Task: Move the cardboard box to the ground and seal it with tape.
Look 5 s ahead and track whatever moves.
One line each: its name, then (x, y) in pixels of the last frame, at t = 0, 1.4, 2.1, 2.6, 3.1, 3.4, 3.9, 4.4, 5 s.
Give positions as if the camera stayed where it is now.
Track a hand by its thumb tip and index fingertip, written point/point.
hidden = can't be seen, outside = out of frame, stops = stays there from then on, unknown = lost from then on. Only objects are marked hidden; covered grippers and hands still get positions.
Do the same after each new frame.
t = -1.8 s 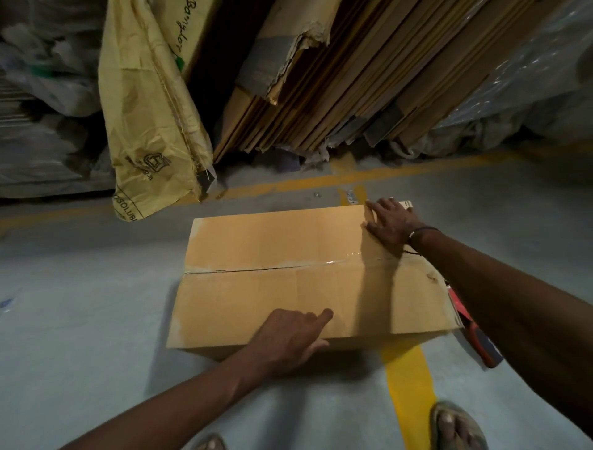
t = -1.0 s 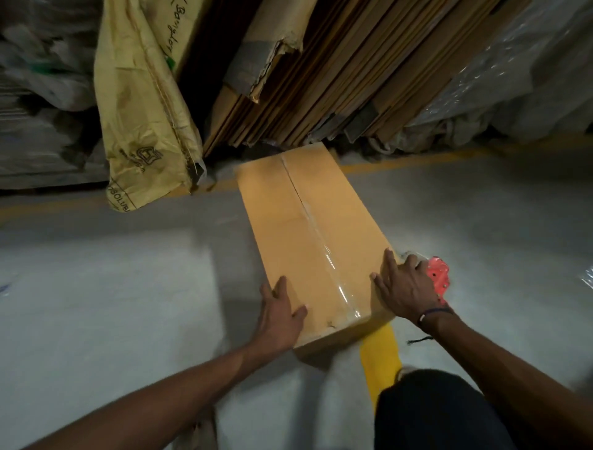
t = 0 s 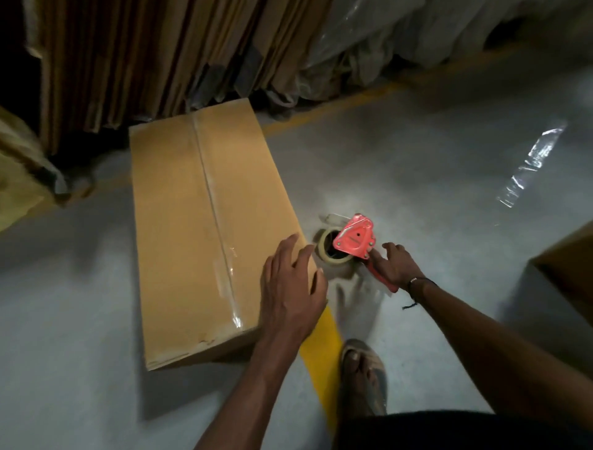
red tape dispenser with clear tape roll: (353, 243) hidden hidden hidden hidden outside (219, 352) (210, 342) (213, 342)
left hand: (317, 272)/(311, 250) (133, 433)/(214, 418) outside outside (80, 441)/outside (59, 434)/(65, 449) (122, 377)/(130, 392) (133, 362)/(141, 369) (123, 376)/(136, 367)
right hand: (369, 251)/(385, 251) (404, 315)/(373, 416) unknown

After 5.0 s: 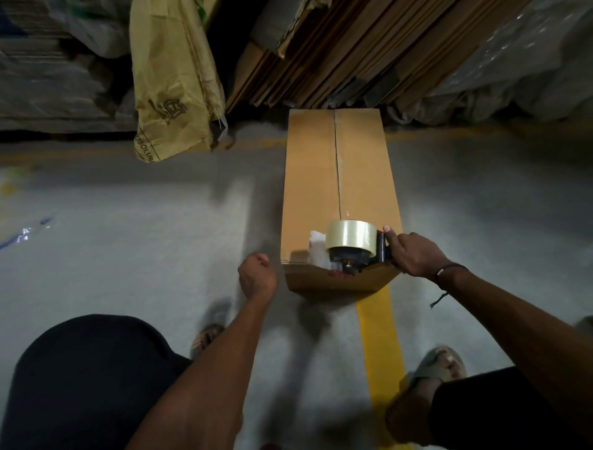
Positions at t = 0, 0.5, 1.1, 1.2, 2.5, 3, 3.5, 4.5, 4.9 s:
red tape dispenser with clear tape roll: (350, 249) (350, 249) (417, 249) (416, 249) (422, 252) (427, 251) (445, 260) (436, 280) (434, 289)
left hand: (263, 263)/(268, 262) (305, 255)/(283, 251) (358, 257)/(368, 252) (384, 258)/(387, 250) (452, 226)/(397, 239) (456, 227)/(415, 247) (402, 255)/(400, 252) stops
right hand: (384, 230)/(394, 256) (386, 228)/(399, 250) (458, 228)/(470, 259) (457, 228)/(468, 258) (455, 230)/(471, 262) (460, 230)/(480, 260) (463, 277)/(465, 293) (430, 298)/(433, 305) (401, 253)/(389, 262)

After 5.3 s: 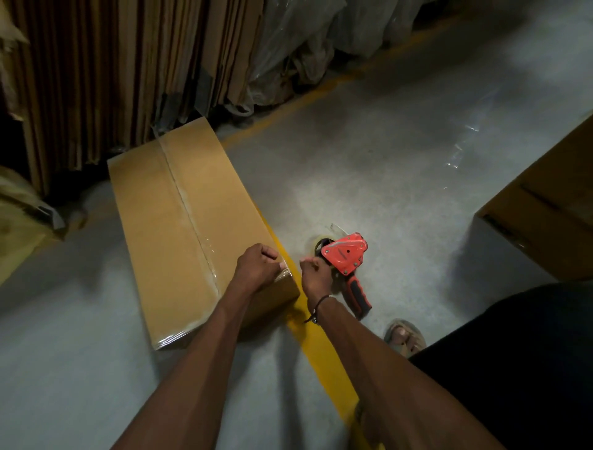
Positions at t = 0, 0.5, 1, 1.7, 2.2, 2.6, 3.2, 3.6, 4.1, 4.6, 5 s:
brown cardboard box: (195, 229) (195, 229) (195, 229) (195, 229) (195, 229) (195, 229) (195, 229) (195, 229) (196, 232) (191, 248) (183, 266)
left hand: (283, 266)/(275, 259) (239, 299)/(230, 299) (231, 322)/(236, 293) (208, 322)/(203, 297) (167, 350)/(171, 307) (163, 362)/(154, 309) (161, 355)/(160, 312) (211, 318)/(162, 313) (190, 313)/(141, 323) (166, 334)/(162, 357) (149, 313)/(112, 330)
right hand: (299, 265)/(298, 266) (253, 289)/(254, 278) (266, 287)/(250, 271) (279, 282)/(252, 272) (282, 274)/(252, 274) (296, 283)/(251, 277) (281, 276)/(254, 273) (241, 298)/(252, 274) (244, 287)/(265, 264) (258, 277)/(281, 255) (234, 294)/(290, 254)

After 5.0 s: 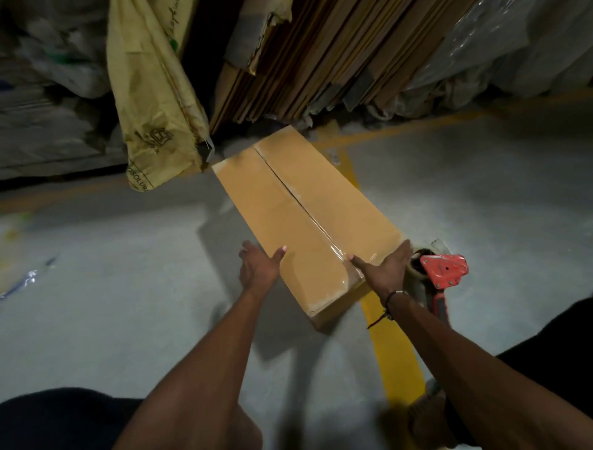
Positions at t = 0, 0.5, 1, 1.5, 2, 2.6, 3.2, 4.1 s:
brown cardboard box: (308, 223) (296, 250) (292, 260) (293, 259) (330, 253) (353, 240) (356, 203) (354, 205)
red tape dispenser with clear tape roll: (441, 272) (441, 272) (441, 272) (441, 272) (441, 272) (441, 272) (441, 272) (448, 261)
left hand: (286, 245)/(251, 246) (261, 233)/(225, 205) (249, 259)/(208, 234) (247, 277)/(205, 263) (310, 323)/(271, 305) (314, 314)/(284, 284) (338, 271)/(321, 250) (430, 262)/(426, 244)
right hand: (352, 258)/(407, 246) (375, 251)/(396, 203) (359, 265)/(370, 246) (338, 298)/(324, 273) (343, 290)/(393, 275) (365, 313)/(398, 301) (434, 240)/(428, 248) (452, 266)/(446, 293)

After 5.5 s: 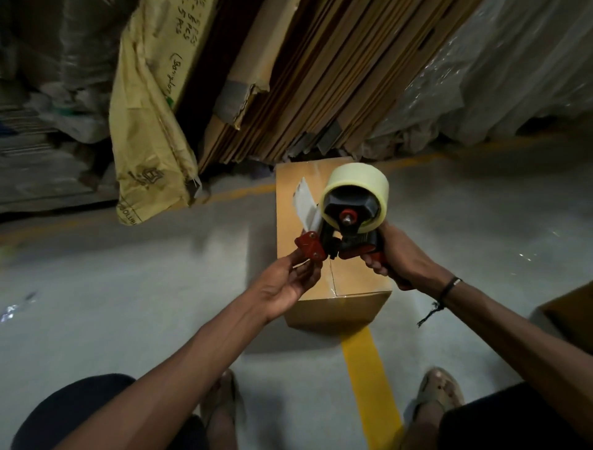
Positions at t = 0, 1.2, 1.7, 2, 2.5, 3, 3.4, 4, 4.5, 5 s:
red tape dispenser with clear tape roll: (347, 217) (333, 254) (381, 263) (365, 275) (366, 275) (373, 276) (371, 276) (416, 268) (420, 269) (427, 270)
left hand: (308, 251)/(318, 253) (302, 280)/(300, 275) (272, 290)/(274, 302) (267, 297)/(268, 307) (272, 296)/(273, 305) (273, 298)/(272, 300) (340, 296)/(325, 265) (337, 286)/(327, 268) (406, 281)/(397, 273) (405, 260)/(397, 267)
right hand: (379, 212)/(361, 255) (369, 235)/(367, 284) (410, 246)/(412, 287) (390, 259)/(391, 290) (392, 261)/(396, 287) (397, 261)/(404, 289) (396, 257)/(407, 285) (436, 247)/(448, 272) (439, 250)/(449, 274) (445, 249)/(460, 273)

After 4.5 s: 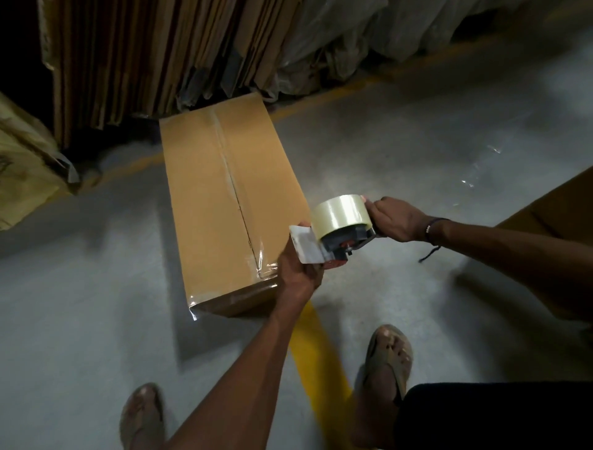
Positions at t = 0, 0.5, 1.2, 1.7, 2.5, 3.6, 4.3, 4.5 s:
red tape dispenser with clear tape roll: (339, 230) (351, 228) (346, 226) (344, 223) (349, 261) (329, 294) stops
left hand: (325, 249)/(315, 239) (318, 222)/(315, 231) (347, 198)/(318, 223) (328, 229)/(317, 233) (318, 246)/(307, 243) (248, 290)/(257, 270) (203, 305)/(199, 281) (193, 310)/(193, 289)
right hand: (361, 201)/(380, 226) (371, 196)/(393, 222) (357, 196)/(380, 221) (363, 213)/(380, 225) (356, 288)/(361, 293) (288, 273)/(272, 261) (307, 265)/(287, 236) (312, 259)/(294, 238)

